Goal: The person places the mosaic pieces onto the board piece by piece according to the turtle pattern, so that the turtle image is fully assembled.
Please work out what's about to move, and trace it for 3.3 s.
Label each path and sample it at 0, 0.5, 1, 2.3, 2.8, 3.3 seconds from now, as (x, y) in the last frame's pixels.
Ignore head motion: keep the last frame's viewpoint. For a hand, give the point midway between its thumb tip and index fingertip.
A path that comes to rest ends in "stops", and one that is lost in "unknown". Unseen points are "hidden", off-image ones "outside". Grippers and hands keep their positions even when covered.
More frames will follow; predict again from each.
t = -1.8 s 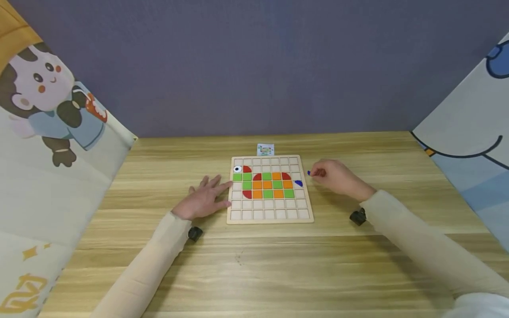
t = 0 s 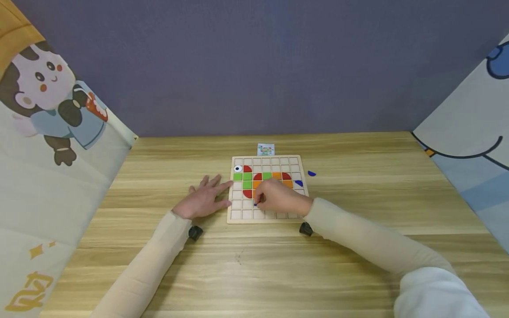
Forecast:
blue semicircle mosaic piece: (312, 173) (312, 173) (312, 173) (313, 173) (297, 185) hidden
right hand: (260, 207) (259, 210) (274, 188) (314, 172) (302, 186) unknown

